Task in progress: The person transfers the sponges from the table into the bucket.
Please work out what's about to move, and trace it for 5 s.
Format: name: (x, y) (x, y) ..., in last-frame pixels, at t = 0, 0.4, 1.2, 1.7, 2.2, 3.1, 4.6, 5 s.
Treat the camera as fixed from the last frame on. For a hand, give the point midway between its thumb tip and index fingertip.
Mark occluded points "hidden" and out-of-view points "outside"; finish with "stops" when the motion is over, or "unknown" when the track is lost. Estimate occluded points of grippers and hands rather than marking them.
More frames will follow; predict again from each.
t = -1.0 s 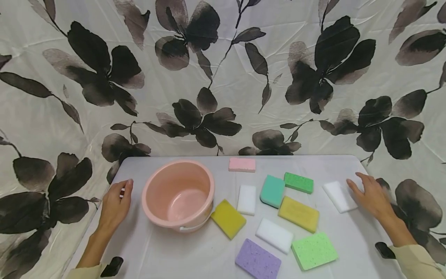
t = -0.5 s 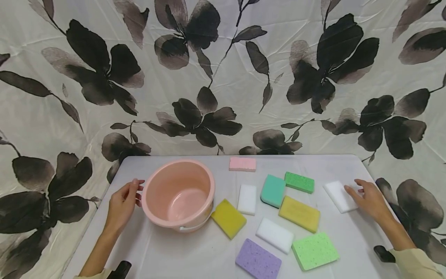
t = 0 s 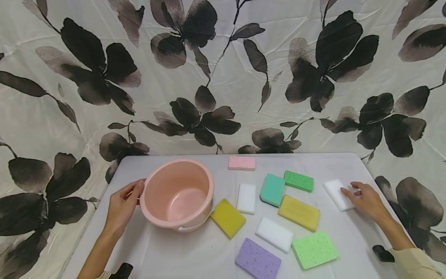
white rectangular sponge: (340, 195) (340, 195) (338, 194) (334, 188) (325, 179) (300, 167) (234, 163) (214, 162)
right hand: (339, 186) (337, 190) (336, 188) (333, 183) (323, 175) (300, 161) (233, 157) (213, 155)

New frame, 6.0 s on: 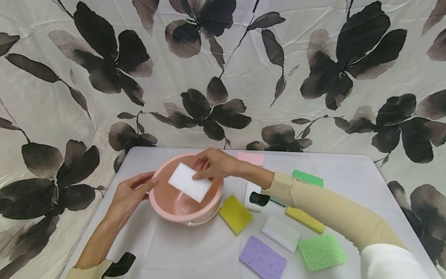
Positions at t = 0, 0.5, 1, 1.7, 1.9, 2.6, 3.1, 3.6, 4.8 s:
white rectangular sponge: (190, 182) (186, 198) (189, 206) (194, 206) stops
right hand: (188, 174) (183, 189) (184, 200) (183, 188) (185, 184) (207, 179) (231, 181) (246, 195) (247, 240)

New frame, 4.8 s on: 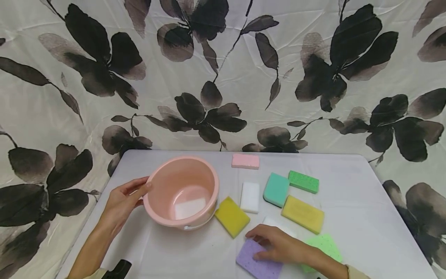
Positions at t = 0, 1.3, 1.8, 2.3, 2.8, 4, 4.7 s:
purple sponge: (259, 260) (258, 261) (253, 249) (243, 232) (231, 207) (195, 177) (183, 189)
right hand: (243, 245) (246, 242) (243, 226) (235, 208) (225, 185) (191, 159) (174, 173)

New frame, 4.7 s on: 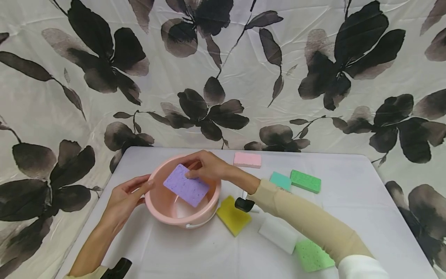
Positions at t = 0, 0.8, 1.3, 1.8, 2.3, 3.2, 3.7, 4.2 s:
purple sponge: (186, 185) (189, 202) (191, 204) stops
right hand: (177, 169) (173, 191) (176, 194) (176, 184) (183, 174) (215, 162) (232, 163) (242, 168)

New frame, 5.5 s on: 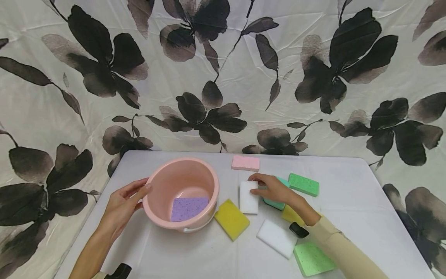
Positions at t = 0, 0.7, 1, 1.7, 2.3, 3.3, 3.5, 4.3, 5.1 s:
white rectangular sponge: (249, 197) (246, 195) (248, 189) (246, 175) (234, 163) (199, 169) (196, 170) (187, 183) (191, 187)
right hand: (243, 185) (243, 182) (245, 176) (242, 161) (231, 147) (194, 153) (190, 156) (175, 171) (173, 181)

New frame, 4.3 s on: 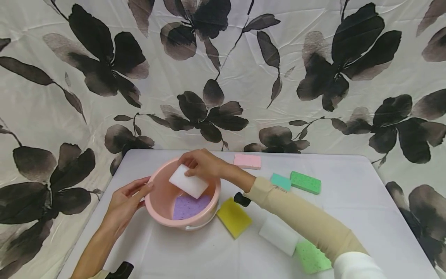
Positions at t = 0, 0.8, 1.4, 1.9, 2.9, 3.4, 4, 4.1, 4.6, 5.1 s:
right hand: (177, 170) (174, 180) (176, 183) (181, 179) (213, 164) (222, 171) (225, 186) (226, 190) (226, 201) (229, 201)

